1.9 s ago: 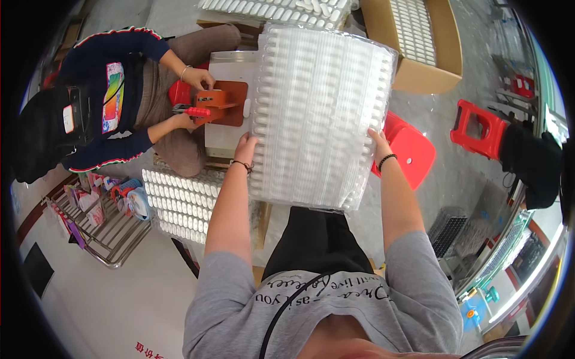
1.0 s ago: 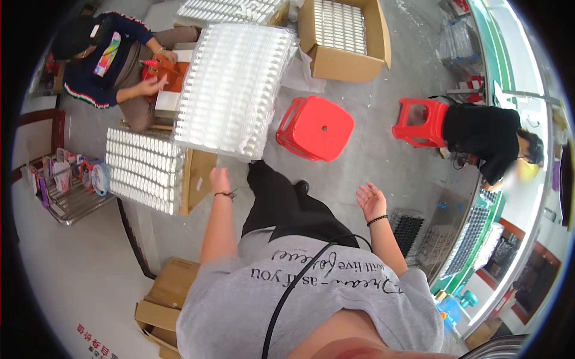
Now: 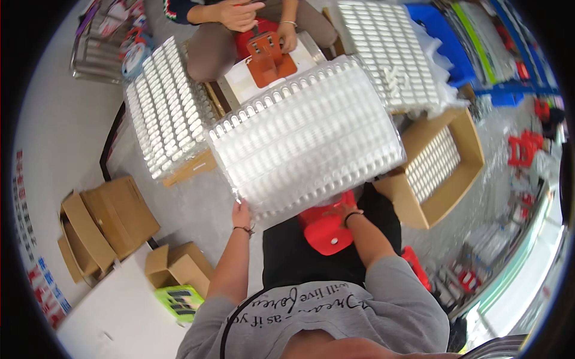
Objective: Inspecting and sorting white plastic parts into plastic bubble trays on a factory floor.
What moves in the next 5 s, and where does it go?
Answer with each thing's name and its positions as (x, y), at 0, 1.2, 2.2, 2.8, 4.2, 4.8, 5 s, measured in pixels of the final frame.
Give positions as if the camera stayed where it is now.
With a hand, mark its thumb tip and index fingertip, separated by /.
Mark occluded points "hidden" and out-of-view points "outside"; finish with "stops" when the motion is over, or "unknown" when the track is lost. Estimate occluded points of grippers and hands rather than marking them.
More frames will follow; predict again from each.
stack of clear trays filled with white parts: (305, 142) (308, 149) (310, 159) (310, 160) (320, 161) (323, 160) (319, 165)
red plastic stool: (328, 226) (325, 202) stops
thin white foam sheet: (305, 139) (308, 156) (306, 173) (310, 186) (427, 141) (424, 170) (424, 170)
clear plastic bubble tray: (305, 139) (307, 146) (306, 148) (307, 145) (325, 164) (319, 151) (314, 152)
left hand: (244, 201)/(243, 199) (250, 202)/(238, 201) (248, 219)/(248, 207) (270, 197)/(256, 189) (257, 206)/(239, 200) (241, 214)/(232, 204) (234, 213)/(229, 205)
right hand: (342, 228)/(331, 210) (352, 209)/(346, 202) (408, 160)/(404, 152) (358, 159)/(362, 148) (415, 144)/(429, 135) (396, 135)/(395, 128) (399, 134)/(409, 131)

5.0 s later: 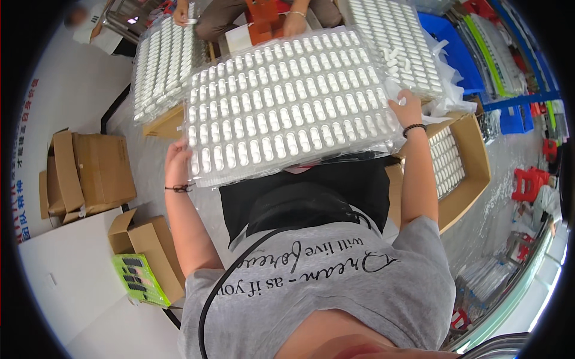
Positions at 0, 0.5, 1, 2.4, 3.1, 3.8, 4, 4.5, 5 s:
clear plastic bubble tray: (291, 103) (282, 103) (271, 103) (269, 109) (273, 103) (276, 107) (273, 110) (264, 114) (269, 118)
bunch of white oblong plastic parts: (295, 118) (283, 119) (275, 118) (270, 126) (280, 114) (263, 130) (255, 136) (265, 131) (265, 131)
left hand: (188, 151)/(187, 143) (192, 138)/(186, 140) (194, 120)/(185, 126) (198, 142)/(192, 136) (242, 140)/(229, 123) (206, 162)/(198, 155) (202, 160)/(197, 153) (206, 155)/(207, 140) (206, 145)/(211, 129)
right hand: (392, 102)/(403, 99) (393, 97)/(402, 94) (362, 76)/(371, 76) (226, 147)/(221, 122) (252, 111)/(246, 111) (263, 125)/(256, 116) (260, 146)/(248, 135) (202, 146)/(203, 124) (225, 123)/(218, 115)

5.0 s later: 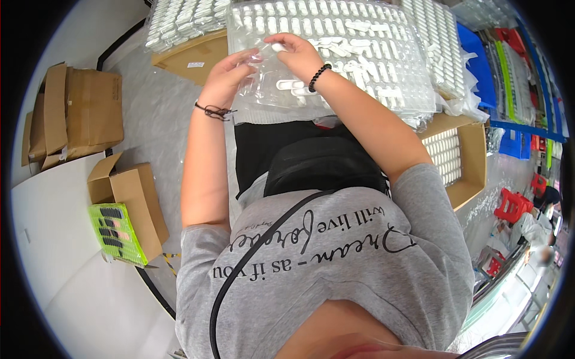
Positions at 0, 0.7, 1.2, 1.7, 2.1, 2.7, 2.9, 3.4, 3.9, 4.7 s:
clear plastic bubble tray: (332, 59) (329, 58) (333, 54) (327, 42) (329, 42) (328, 42) (331, 40) (333, 38) (335, 52) (331, 46)
bunch of white oblong plastic parts: (346, 68) (336, 65) (319, 59) (325, 54) (319, 54) (319, 54) (318, 53) (323, 47) stops
left hand: (251, 69)/(257, 55) (249, 96)/(266, 85) (230, 87)/(249, 85) (239, 69)/(238, 71) (275, 77)/(276, 80) (335, 41)/(357, 74) (337, 43)/(355, 74) (342, 49)/(351, 74) (324, 77)/(342, 92) (322, 58)/(346, 69)
right hand: (275, 53)/(268, 44) (294, 92)/(283, 65) (364, 99)/(362, 69) (370, 68)/(360, 59) (362, 71)/(352, 57) (358, 66)/(348, 62) (358, 66)/(354, 65) (364, 78)/(346, 54) (387, 109)/(369, 80) (386, 78)/(368, 69)

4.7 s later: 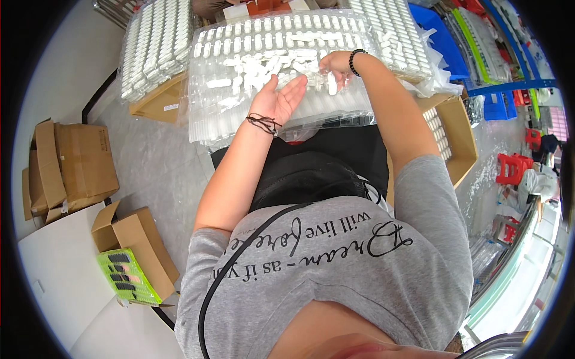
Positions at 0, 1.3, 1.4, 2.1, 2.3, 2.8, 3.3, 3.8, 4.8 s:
clear plastic bubble tray: (282, 63) (286, 70) (286, 70) (286, 70) (285, 75) (282, 71) (281, 60) (279, 60) (286, 62)
left hand: (272, 78)/(298, 82) (189, 115)/(182, 104) (189, 117)/(183, 105) (190, 116)/(184, 106) (193, 132)/(186, 121) (186, 71)/(186, 76) (183, 61)/(172, 62) (194, 65)/(183, 68) (194, 82)/(195, 76)
right hand: (341, 79)/(323, 75) (346, 116)/(333, 103) (346, 119)/(334, 104) (336, 103)/(341, 99) (336, 76)/(336, 73) (367, 44)/(372, 44) (372, 39)/(374, 32) (364, 43)/(366, 37) (370, 11)/(371, 8)

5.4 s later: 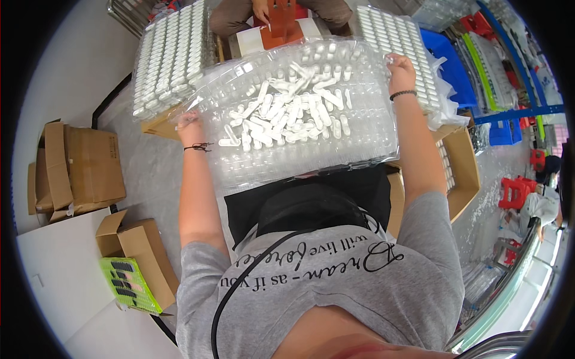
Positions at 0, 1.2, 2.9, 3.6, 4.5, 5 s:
red plastic stool: (304, 175) (304, 175) (304, 175) (296, 240) (298, 220) (309, 210)
clear plastic bubble tray: (293, 104) (294, 118) (297, 101) stops
bunch of white oblong plastic parts: (287, 109) (289, 118) (298, 95) stops
left hand: (198, 119)/(190, 116) (193, 118)/(184, 119) (198, 160)/(207, 152) (219, 217)/(216, 210) (231, 202)/(230, 197) (252, 199)/(254, 198)
right hand: (387, 66)/(394, 66) (402, 90)/(412, 88) (413, 148)/(403, 145) (285, 166)/(284, 165) (293, 202)/(289, 198) (342, 133)/(343, 114)

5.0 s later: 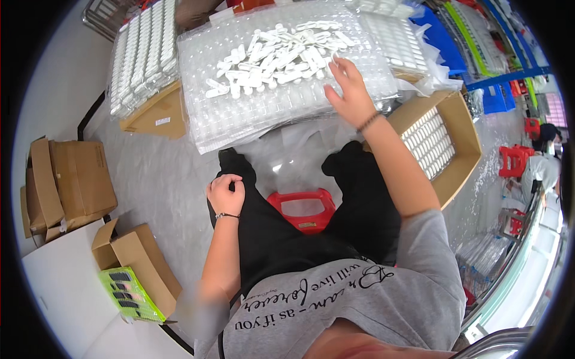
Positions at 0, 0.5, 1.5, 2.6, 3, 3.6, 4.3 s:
stack of clear trays filled with white parts: (283, 74) (281, 75) (292, 75) (284, 65) (298, 34) stops
clear plastic bubble tray: (283, 67) (282, 71) (292, 70) (285, 62) (294, 41) stops
left hand: (236, 183)/(238, 182) (182, 157)/(186, 152) (183, 141)/(193, 134) (192, 156)/(185, 154) (316, 196)/(333, 156) (321, 191)/(338, 153) (258, 209)/(260, 183)
right hand: (327, 92)/(325, 71) (391, 79)/(398, 77) (401, 98)/(396, 97) (396, 102)/(400, 100) (378, 207)/(377, 200) (377, 221)/(372, 218) (349, 187)/(340, 186)

